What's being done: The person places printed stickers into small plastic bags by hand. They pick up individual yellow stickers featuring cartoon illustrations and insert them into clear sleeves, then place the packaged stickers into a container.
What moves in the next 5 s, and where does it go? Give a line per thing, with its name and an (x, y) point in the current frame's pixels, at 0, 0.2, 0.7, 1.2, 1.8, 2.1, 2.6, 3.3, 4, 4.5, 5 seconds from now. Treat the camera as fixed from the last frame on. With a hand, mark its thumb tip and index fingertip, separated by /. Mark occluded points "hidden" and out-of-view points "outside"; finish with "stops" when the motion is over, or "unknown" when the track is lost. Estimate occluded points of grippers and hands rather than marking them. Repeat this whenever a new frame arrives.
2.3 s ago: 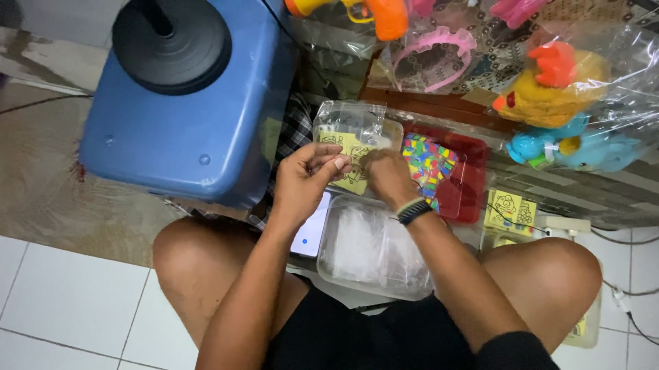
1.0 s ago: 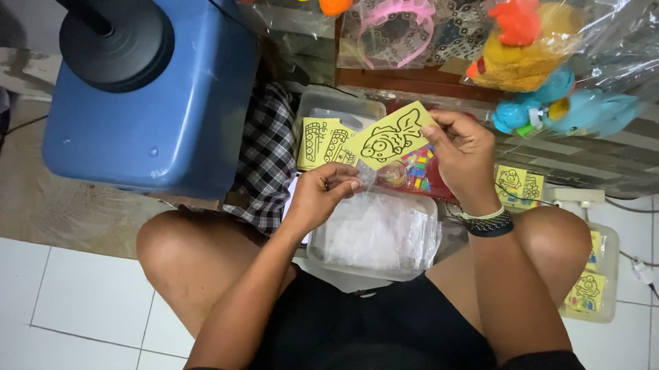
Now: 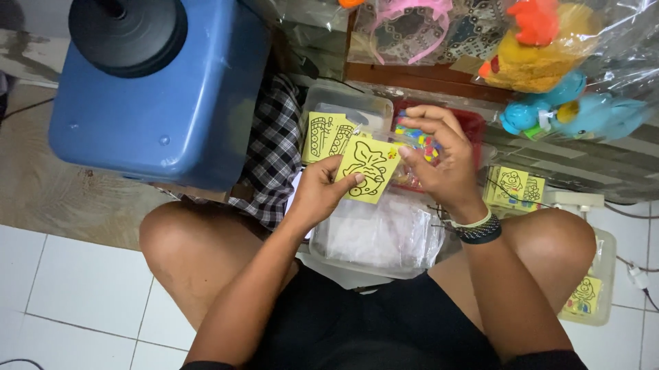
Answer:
yellow fish sticker: (368, 169) (359, 182) (357, 188) (351, 171) (339, 163) (342, 164) (345, 168) (367, 180) (366, 177) (345, 165) (352, 170)
small clear plastic bag: (369, 164) (360, 178) (357, 186) (353, 165) (341, 157) (344, 158) (347, 161) (368, 178) (367, 173) (347, 160) (354, 166)
strip of multicolored packets: hidden hidden hidden hidden hidden hidden hidden hidden hidden (421, 164) (435, 133)
left hand: (359, 181)/(358, 172) (361, 178)/(360, 172) (362, 181)/(362, 167) (345, 172)/(344, 163) (332, 164)/(332, 153) (334, 166)/(333, 155) (338, 169)/(335, 157) (354, 186)/(359, 170) (354, 183)/(356, 164) (338, 170)/(335, 154) (346, 175)/(346, 159)
right hand: (396, 146)/(399, 125) (382, 168)/(380, 152) (378, 171)/(378, 170) (386, 189)/(391, 185) (394, 180)/(387, 185) (385, 174)/(389, 169) (390, 166)/(386, 164) (417, 140)/(422, 127) (414, 126)/(410, 124) (421, 177)/(430, 162) (449, 122)/(449, 112)

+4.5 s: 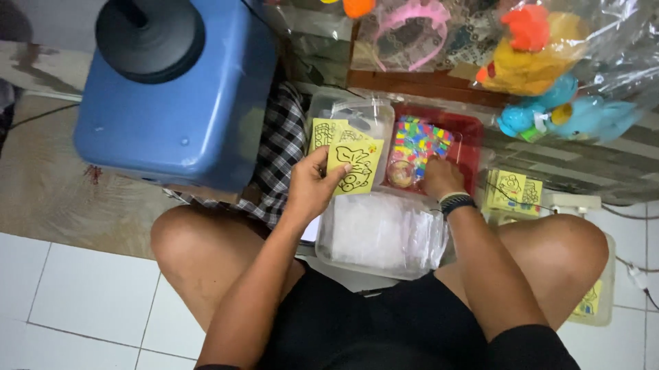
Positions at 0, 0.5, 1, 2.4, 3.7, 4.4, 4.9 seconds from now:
yellow fish sticker: (354, 166) (361, 171) (377, 180) (377, 177) (365, 176) (368, 165) (374, 156)
small clear plastic bag: (356, 161) (363, 167) (380, 178) (377, 173) (365, 176) (368, 165) (374, 156)
strip of multicolored packets: (424, 168) (441, 134) (408, 155) (387, 184) (376, 184) (381, 173) (392, 165)
left hand: (348, 171)/(345, 156) (355, 176)/(355, 161) (366, 186)/(371, 172) (357, 164)/(352, 133) (353, 162)/(352, 159) (349, 165)/(344, 159) (352, 164)/(344, 158)
right hand: (425, 180)/(433, 165) (454, 124)/(454, 115) (410, 152)/(412, 143) (404, 145)/(395, 156) (393, 164)/(391, 159) (392, 150)/(396, 148) (394, 150)/(397, 144)

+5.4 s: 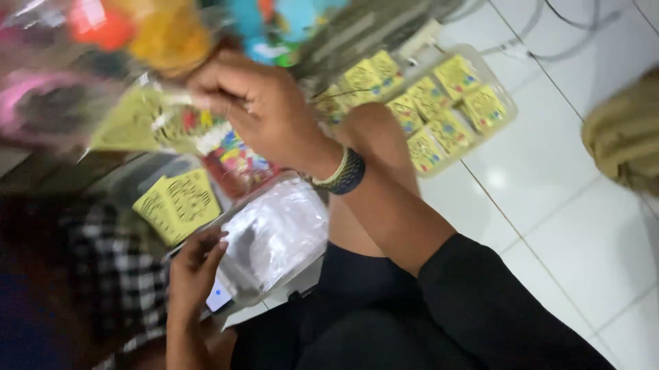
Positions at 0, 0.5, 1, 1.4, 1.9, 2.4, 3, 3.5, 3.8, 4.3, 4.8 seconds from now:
yellow fish sticker: (154, 118) (464, 94) (453, 134) (457, 124) hidden hidden hidden hidden hidden hidden hidden
small clear plastic bag: (154, 118) (464, 94) (453, 134) (457, 124) hidden hidden hidden hidden hidden hidden hidden
strip of multicolored packets: (196, 118) (470, 101) hidden hidden hidden hidden hidden hidden hidden hidden hidden
small clear plastic bag: hidden hidden hidden hidden (261, 233) (224, 243) (213, 234) (201, 229) (196, 209) (181, 171) (207, 226)
left hand: (223, 248)/(221, 238) (234, 261)/(230, 246) (245, 272)/(236, 249) (274, 248)/(263, 228) (265, 238)/(266, 238) (239, 263)/(232, 249) (213, 266)/(200, 244) (191, 240)/(182, 236) (185, 235)/(176, 232) (234, 253)/(200, 218) (194, 239)/(183, 216)
right hand: (197, 101)/(195, 103) (484, 93)/(481, 89) (464, 137)/(458, 127) (442, 143)/(446, 128) (417, 54)/(423, 60) (228, 265)/(204, 241) (195, 209)/(190, 204) (189, 210)/(176, 207) (189, 186)/(183, 183) (181, 155)/(180, 146) (180, 208)/(173, 205)

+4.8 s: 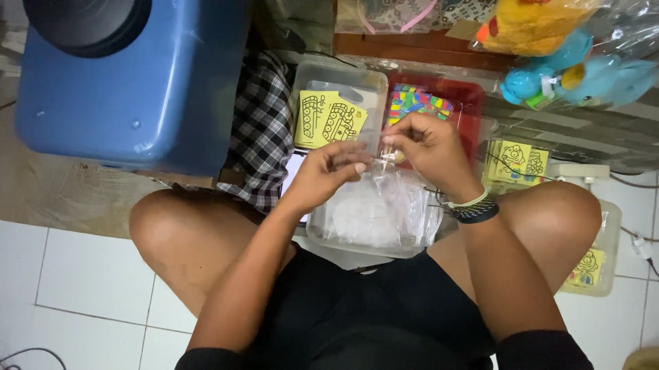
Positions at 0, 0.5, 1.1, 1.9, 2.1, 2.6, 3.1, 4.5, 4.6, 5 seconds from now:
yellow tank sticker: (342, 122) (342, 122) (342, 122) (342, 122) (326, 120) (321, 112) (389, 105) (382, 117) (380, 118) (360, 139)
small clear plastic bag: (383, 170) (369, 175) (370, 177) (306, 90) (306, 95) (310, 98) (309, 131) (366, 160) (367, 160) (359, 145)
left hand: (363, 169)/(363, 144) (356, 165)/(355, 154) (367, 176)/(370, 157) (303, 124)/(300, 111) (301, 129)/(298, 116) (300, 128)/(299, 116) (311, 138)/(309, 126) (353, 165)/(356, 154) (352, 164)/(354, 151) (350, 161)/(350, 152)
right hand: (386, 140)/(385, 134) (378, 158)/(381, 146) (356, 152)/(369, 157) (350, 137)/(345, 125) (326, 146)/(327, 109) (333, 125)/(335, 100) (403, 96)/(414, 108) (409, 99)/(397, 83) (401, 102)/(395, 85) (377, 125)/(380, 112)

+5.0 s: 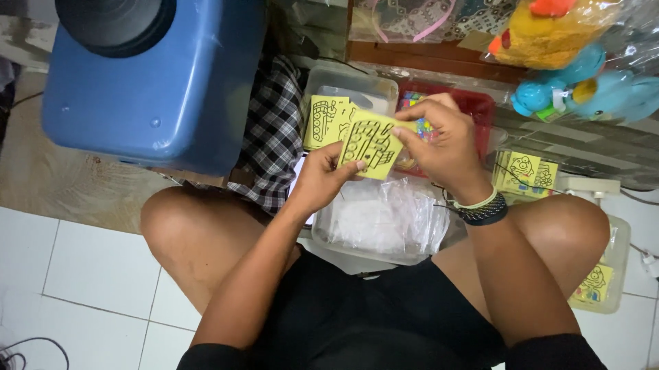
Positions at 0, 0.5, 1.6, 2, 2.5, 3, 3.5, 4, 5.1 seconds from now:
yellow tank sticker: (374, 144) (376, 138) (362, 154) (364, 177) (355, 164) (360, 172) (364, 169) (353, 161) (365, 155)
small clear plastic bag: (373, 150) (377, 134) (364, 150) (364, 174) (357, 156) (360, 168) (364, 167) (353, 161) (364, 155)
left hand: (363, 165)/(363, 157) (366, 170)/(362, 156) (360, 166)/(357, 152) (363, 181)/(363, 163) (359, 162)/(358, 147) (352, 146)/(353, 149) (358, 157)/(361, 138) (346, 149)/(347, 125) (346, 153)/(344, 146)
right hand: (393, 131)/(396, 118) (401, 122)/(402, 107) (393, 138)/(390, 132) (384, 150)/(383, 154) (381, 142)/(380, 128) (387, 144)/(384, 148) (399, 133)/(396, 138) (374, 151)/(374, 126) (382, 141)/(386, 124)

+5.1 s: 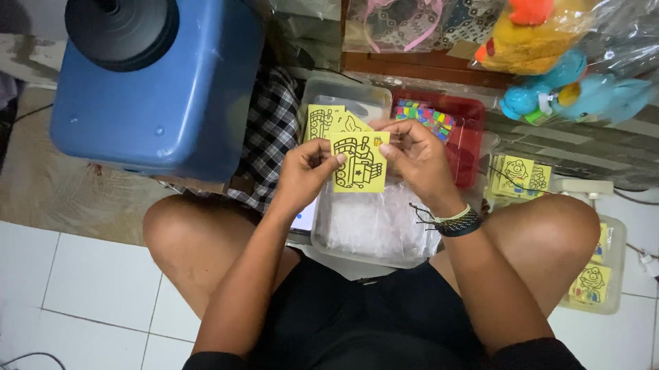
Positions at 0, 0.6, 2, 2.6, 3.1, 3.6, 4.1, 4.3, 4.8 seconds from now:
yellow tank sticker: (359, 161) (355, 152) (635, 238) (511, 238) (513, 229) hidden hidden hidden hidden
small clear plastic bag: (359, 161) (355, 152) (635, 238) (511, 238) (513, 229) hidden hidden hidden hidden
small clear plastic bag: hidden hidden hidden hidden hidden (367, 215) (394, 149) (375, 146) (374, 169)
left hand: (342, 160)/(340, 153) (337, 150)/(335, 147) (346, 240)/(345, 230) (320, 244)/(328, 230) (345, 249)/(358, 226) (356, 220)/(357, 214) (372, 189)/(370, 180) (358, 153)/(358, 141) (355, 151)/(327, 100)
right hand: (375, 147)/(379, 131) (378, 149)/(381, 146) (642, 256)/(653, 256) (524, 252)/(529, 239) (509, 237)/(530, 230) (648, 213)/(642, 226) (434, 111)/(430, 90) (409, 142)/(401, 118) (378, 136)/(369, 133)

